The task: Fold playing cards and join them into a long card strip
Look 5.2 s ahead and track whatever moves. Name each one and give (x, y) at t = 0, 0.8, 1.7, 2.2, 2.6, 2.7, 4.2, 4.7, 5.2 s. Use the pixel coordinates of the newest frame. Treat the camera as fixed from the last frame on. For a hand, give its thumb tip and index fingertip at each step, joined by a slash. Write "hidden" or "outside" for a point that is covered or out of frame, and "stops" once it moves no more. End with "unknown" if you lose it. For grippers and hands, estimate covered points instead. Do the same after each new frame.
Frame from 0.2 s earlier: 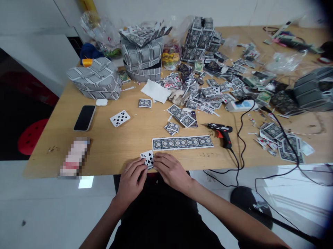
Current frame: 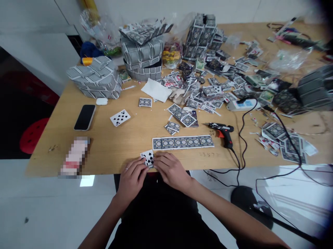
folded playing cards: (148, 158) (148, 157) (148, 157) (150, 164) (153, 169) (154, 169) (152, 165) (151, 160) (145, 156)
left hand: (146, 168)/(148, 168) (146, 167)/(149, 168) (145, 167)/(150, 165) (145, 176)/(150, 176) (147, 166)/(148, 167) (148, 163)/(148, 165) (150, 160)/(151, 167) (149, 168)/(145, 149) (141, 163)/(141, 149)
right hand: (156, 166)/(150, 166) (155, 164)/(151, 163) (155, 166)/(151, 164) (158, 175)/(153, 174) (156, 165)/(156, 167) (154, 161)/(155, 164) (155, 164)/(156, 166) (151, 161)/(153, 154) (150, 163)/(145, 148)

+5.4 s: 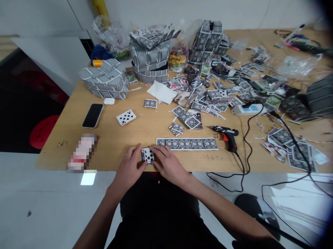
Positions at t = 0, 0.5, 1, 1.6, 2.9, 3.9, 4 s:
left hand: (143, 160)/(144, 146) (146, 163)/(151, 161) (144, 154)/(147, 153) (144, 150)/(146, 152) (144, 149)/(146, 151) (140, 151)/(146, 153) (140, 153)/(145, 155)
right hand: (154, 161)/(148, 148) (155, 152)/(151, 152) (156, 149)/(152, 150) (157, 149)/(153, 149) (158, 147)/(153, 149) (156, 149)/(151, 149) (156, 150)/(151, 150)

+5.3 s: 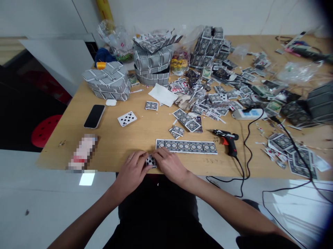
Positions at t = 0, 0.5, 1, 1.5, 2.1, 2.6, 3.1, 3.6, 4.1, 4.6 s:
smartphone with lit screen: (84, 152) (84, 152) (84, 152) (84, 152) (84, 152) (84, 152) (84, 152) (86, 148) (78, 146) (72, 137)
left hand: (150, 165)/(150, 156) (151, 168)/(151, 158) (150, 168)/(151, 158) (150, 168)/(149, 158) (149, 169)/(149, 159) (149, 169)/(149, 158) (151, 168)/(150, 156) (100, 151)/(79, 141) (83, 149)/(72, 148) (80, 137)/(61, 138)
right hand: (157, 160)/(153, 158) (156, 163)/(152, 160) (156, 163)/(151, 157) (156, 164)/(151, 158) (156, 166)/(149, 158) (155, 167)/(150, 157) (155, 172)/(149, 156) (154, 167)/(149, 155) stops

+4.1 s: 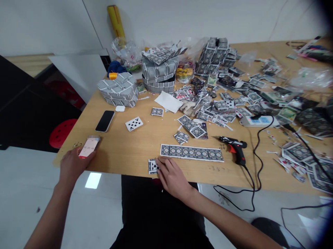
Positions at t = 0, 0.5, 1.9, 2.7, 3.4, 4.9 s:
folded playing cards: (153, 166) (152, 166) (153, 165) (155, 166) (157, 168) (165, 165)
smartphone with lit screen: (89, 147) (85, 139) (84, 143) stops
left hand: (94, 151)/(83, 150) (92, 139)/(75, 140) (151, 169)/(153, 161) (152, 169)/(155, 163) (154, 171)/(156, 169) (167, 173)/(162, 156)
right hand: (158, 171)/(154, 160) (159, 171)/(153, 160) (158, 170)/(154, 160) (158, 173)/(153, 163) (163, 168)/(162, 170) (170, 164)/(170, 167)

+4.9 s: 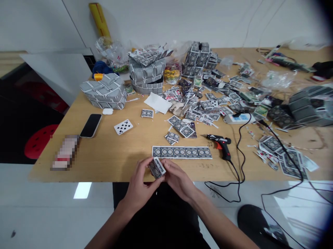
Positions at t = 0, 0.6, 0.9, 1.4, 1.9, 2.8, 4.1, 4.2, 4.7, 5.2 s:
folded playing cards: (157, 167) (158, 177) (159, 166) (159, 167) (159, 169) (154, 173) (157, 173) (157, 172) (159, 169) (162, 170)
left hand: (159, 176)/(154, 159) (154, 184)/(151, 168) (149, 181)/(143, 161) (147, 170)/(146, 162) (152, 173)/(151, 166) (155, 172)/(155, 172) (155, 172)/(153, 181) (155, 171)/(153, 180) (156, 176)/(157, 173) (155, 176)/(156, 181)
right hand: (162, 167)/(162, 170) (159, 182)/(154, 168) (160, 177)/(157, 157) (160, 177)/(158, 161) (160, 177)/(157, 161) (157, 182)/(151, 161) (160, 181)/(152, 160) (158, 183)/(152, 160) (160, 176)/(155, 157) (161, 178)/(155, 158)

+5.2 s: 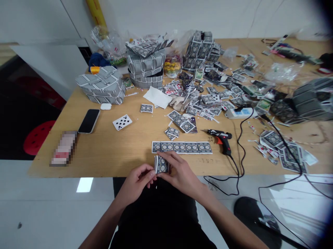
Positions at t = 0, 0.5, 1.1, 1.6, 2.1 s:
folded playing cards: (161, 165) (161, 168) (159, 171) stops
right hand: (160, 173)/(155, 153) (162, 176)/(153, 155) (161, 179)/(151, 162) stops

